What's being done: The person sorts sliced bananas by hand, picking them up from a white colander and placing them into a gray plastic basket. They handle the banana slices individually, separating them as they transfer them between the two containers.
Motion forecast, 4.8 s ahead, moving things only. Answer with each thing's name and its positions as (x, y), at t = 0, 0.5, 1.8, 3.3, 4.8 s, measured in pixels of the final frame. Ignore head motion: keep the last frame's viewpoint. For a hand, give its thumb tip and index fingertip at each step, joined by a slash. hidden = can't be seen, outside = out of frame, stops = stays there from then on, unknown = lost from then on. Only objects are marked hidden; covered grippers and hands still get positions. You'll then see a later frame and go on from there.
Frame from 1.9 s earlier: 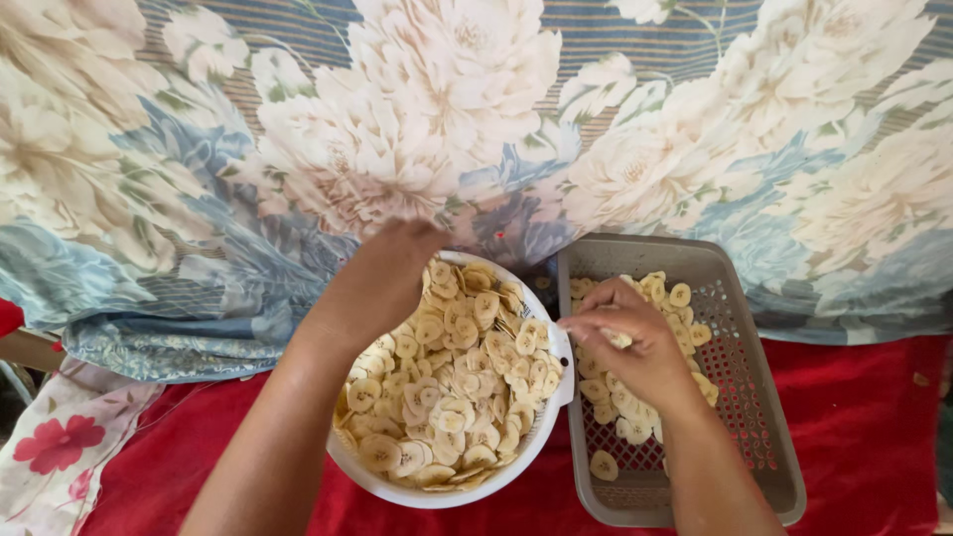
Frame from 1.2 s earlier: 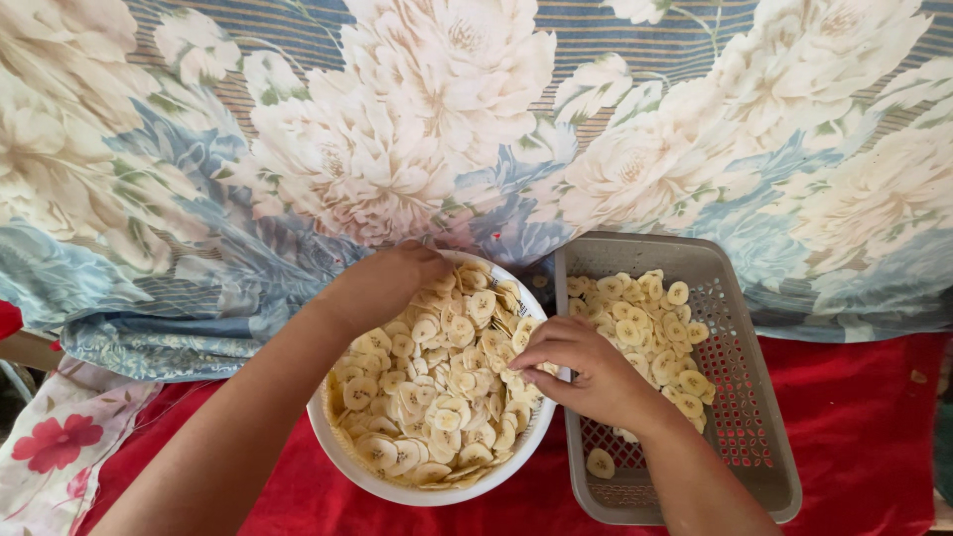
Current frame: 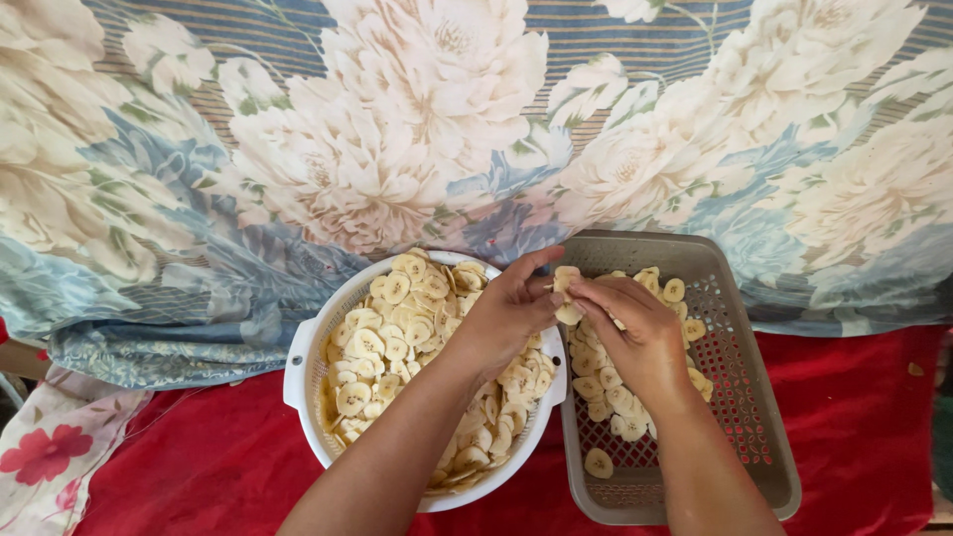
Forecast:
bunch of banana slices: (567, 292) (566, 294) (582, 326) (558, 289) (555, 285)
left hand: (562, 301)/(563, 252) (560, 310)/(564, 255) (579, 328)/(579, 263) (553, 304)/(542, 245) (540, 280)/(544, 250)
right hand: (579, 305)/(576, 280) (571, 311)/(570, 286) (595, 306)/(590, 298) (561, 313)/(559, 289) (642, 274)/(642, 270)

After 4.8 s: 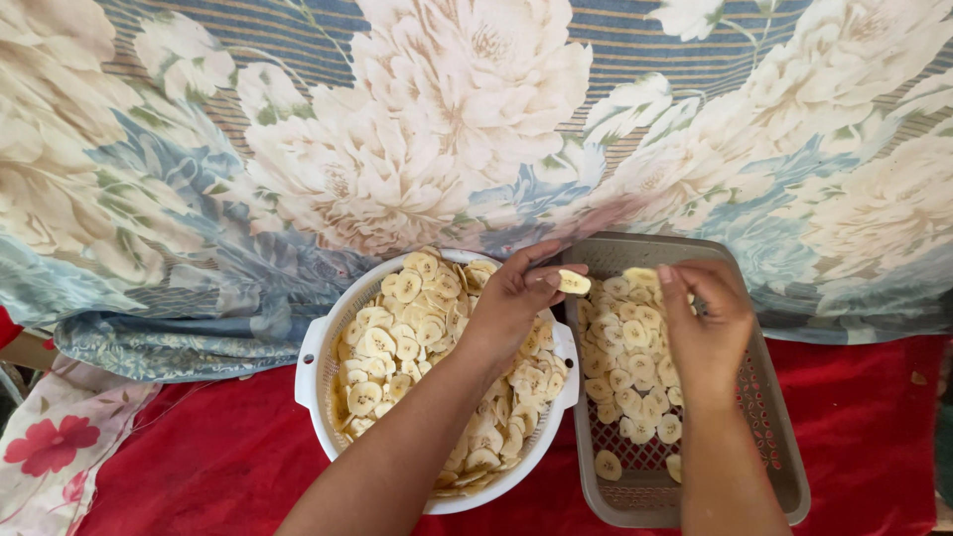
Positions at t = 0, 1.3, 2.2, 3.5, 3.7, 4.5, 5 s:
bunch of banana slices: hidden hidden (443, 332) (580, 285) (594, 299) (575, 291) (583, 296)
left hand: (557, 276)/(560, 246) (439, 325)/(467, 308) (449, 336)/(454, 331) (568, 283)/(567, 251) (587, 312)/(579, 257) (561, 288)/(554, 253) (569, 298)/(561, 254)
right hand: (661, 273)/(662, 269) (681, 271)/(677, 269) (650, 278)/(650, 276) (687, 268)/(701, 264) (620, 289)/(628, 265) (685, 269)/(692, 260) (600, 302)/(597, 287)

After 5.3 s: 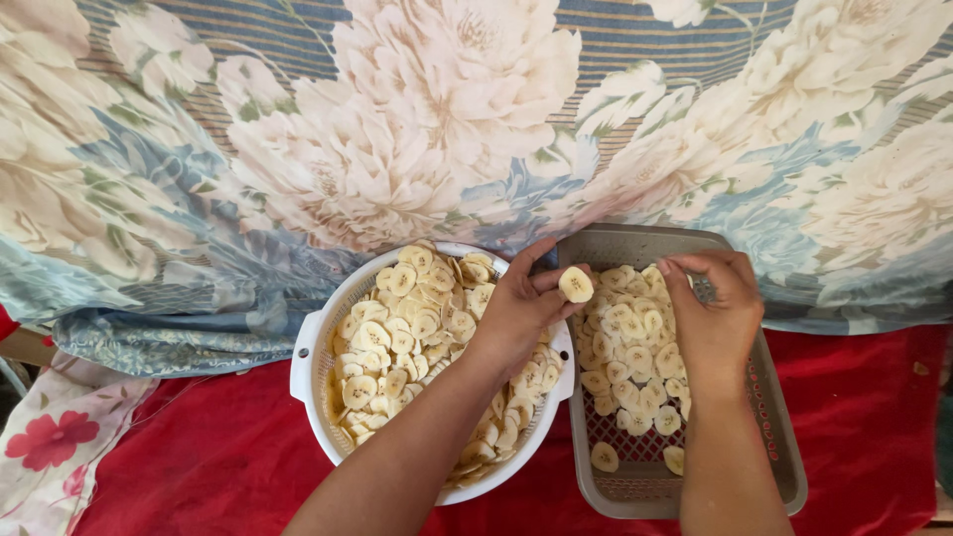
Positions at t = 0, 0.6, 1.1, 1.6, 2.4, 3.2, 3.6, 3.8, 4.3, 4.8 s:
bunch of banana slices: (575, 284) (584, 283) (602, 293) hidden hidden hidden hidden hidden hidden hidden
bunch of banana slices: hidden hidden hidden hidden hidden (532, 289) (570, 295) stops
left hand: (569, 289)/(551, 243) (572, 298)/(559, 242) (590, 305)/(568, 243) (455, 281)/(462, 238) (422, 321)/(454, 275) (531, 269)/(542, 260) (577, 281)/(584, 272) (582, 284)/(582, 273) (581, 289)/(578, 273) (570, 286)/(580, 267)
right hand: (666, 266)/(675, 258) (600, 296)/(595, 280) (626, 283)/(633, 258) (669, 261)/(671, 256) (665, 260)/(673, 254) (600, 295)/(603, 264) (595, 294)/(594, 267) (605, 285)/(603, 266) (600, 291)/(598, 275) (686, 255)/(694, 245)

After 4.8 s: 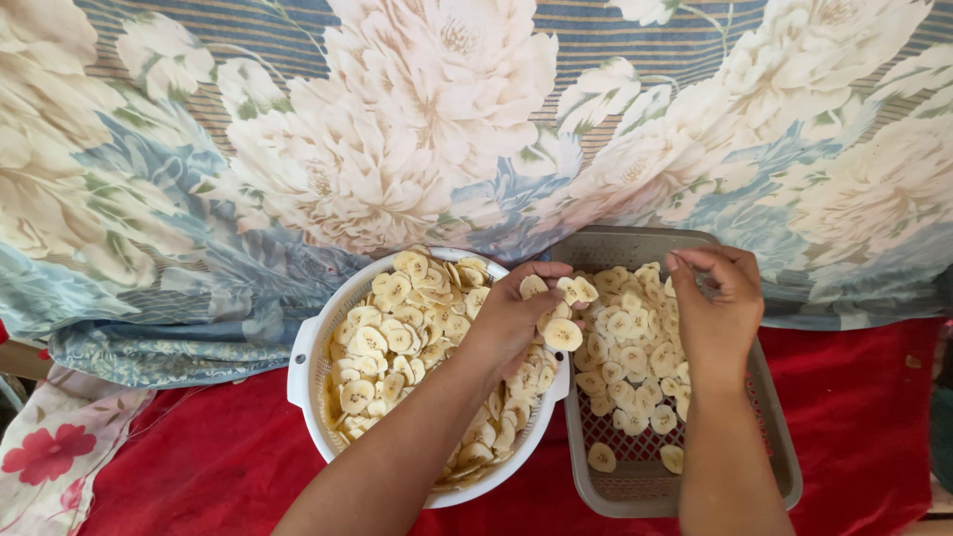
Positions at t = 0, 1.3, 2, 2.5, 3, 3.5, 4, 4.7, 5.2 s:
bunch of banana slices: (563, 305) (561, 319) (541, 288) (566, 318) (568, 309) (559, 297) (563, 300) (558, 288) (562, 288)
left hand: (561, 291)/(570, 273) (562, 324)/(577, 277) (550, 303)/(547, 245) (577, 332)/(569, 269) (564, 331)/(579, 275) (545, 282)/(563, 260) (548, 285)/(561, 258) (544, 284)/(553, 252) (555, 292)/(558, 252)
right hand: (672, 260)/(680, 250) (600, 295)/(597, 283) (575, 323)/(566, 299) (615, 287)/(616, 275) (654, 271)/(656, 270) (625, 282)/(630, 263) (575, 297)/(572, 285) (568, 323)/(563, 291) (598, 288)/(590, 274)

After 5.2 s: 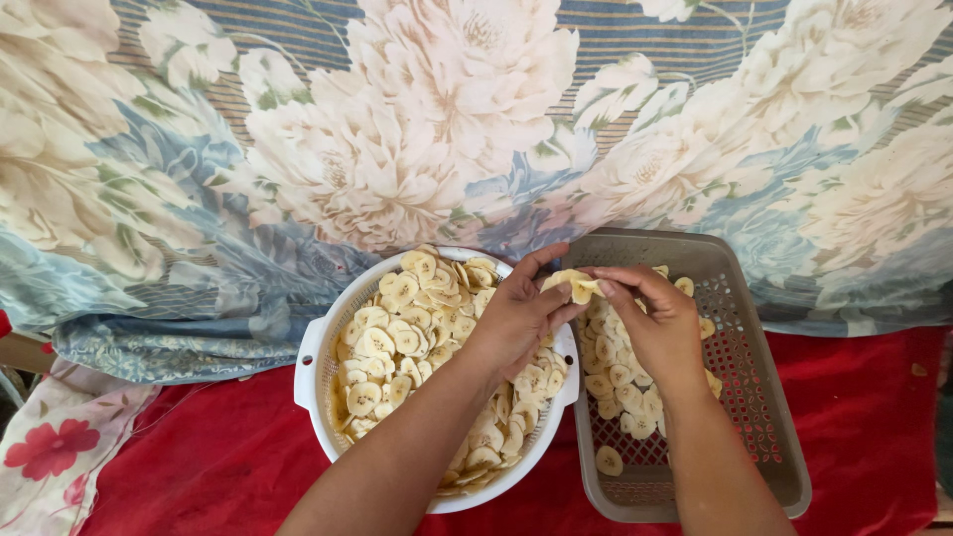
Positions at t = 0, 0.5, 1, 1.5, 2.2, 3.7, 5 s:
left hand: (565, 288)/(567, 248) (574, 295)/(567, 253) (548, 276)/(565, 249) (562, 286)/(575, 256) (581, 314)/(561, 248) (421, 315)/(457, 275) (576, 268)/(592, 244)
right hand: (608, 284)/(600, 270) (618, 283)/(618, 268) (639, 278)/(646, 266) (602, 303)/(591, 287) (588, 303)/(586, 273) (691, 259)/(702, 258) (591, 295)/(598, 267)

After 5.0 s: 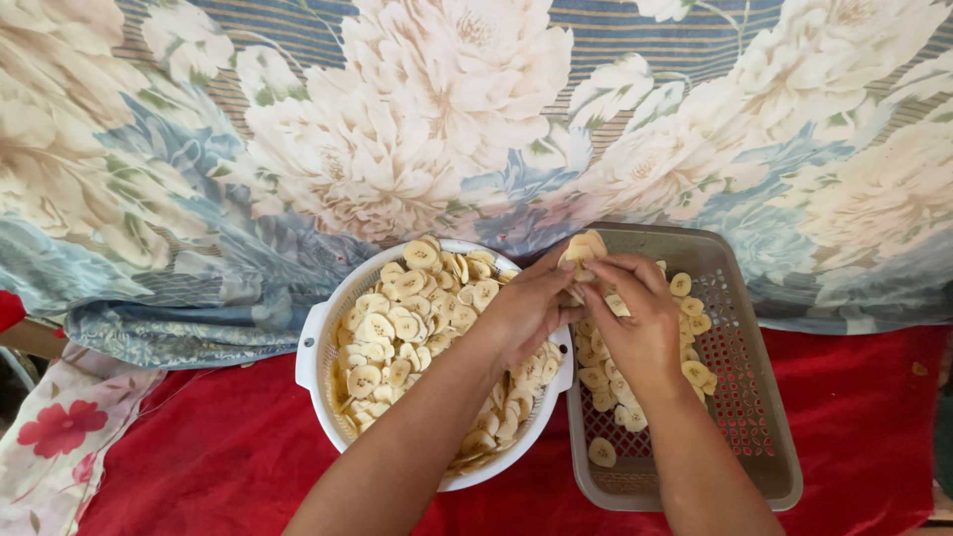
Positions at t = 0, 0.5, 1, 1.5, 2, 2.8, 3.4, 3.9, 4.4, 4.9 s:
bunch of banana slices: (582, 256) (585, 282) (572, 271) (572, 281) (580, 300) (574, 282) (570, 288) (571, 288) (569, 292) (568, 273)
left hand: (571, 262)/(588, 239) (571, 266)/(592, 259) (568, 268)/(581, 253) (557, 265)/(569, 255) (594, 308)/(595, 283) (574, 291)/(582, 262) (585, 299)/(588, 274) (581, 291)/(585, 278) (566, 268)/(586, 276) (570, 284)/(580, 259)
right hand: (585, 290)/(591, 262) (647, 264)/(647, 243) (584, 292)/(586, 267) (647, 264)/(640, 256) (599, 285)/(600, 262) (641, 276)/(651, 255) (605, 291)/(599, 275) (655, 264)/(654, 251) (656, 272)/(652, 261) (582, 301)/(586, 273)

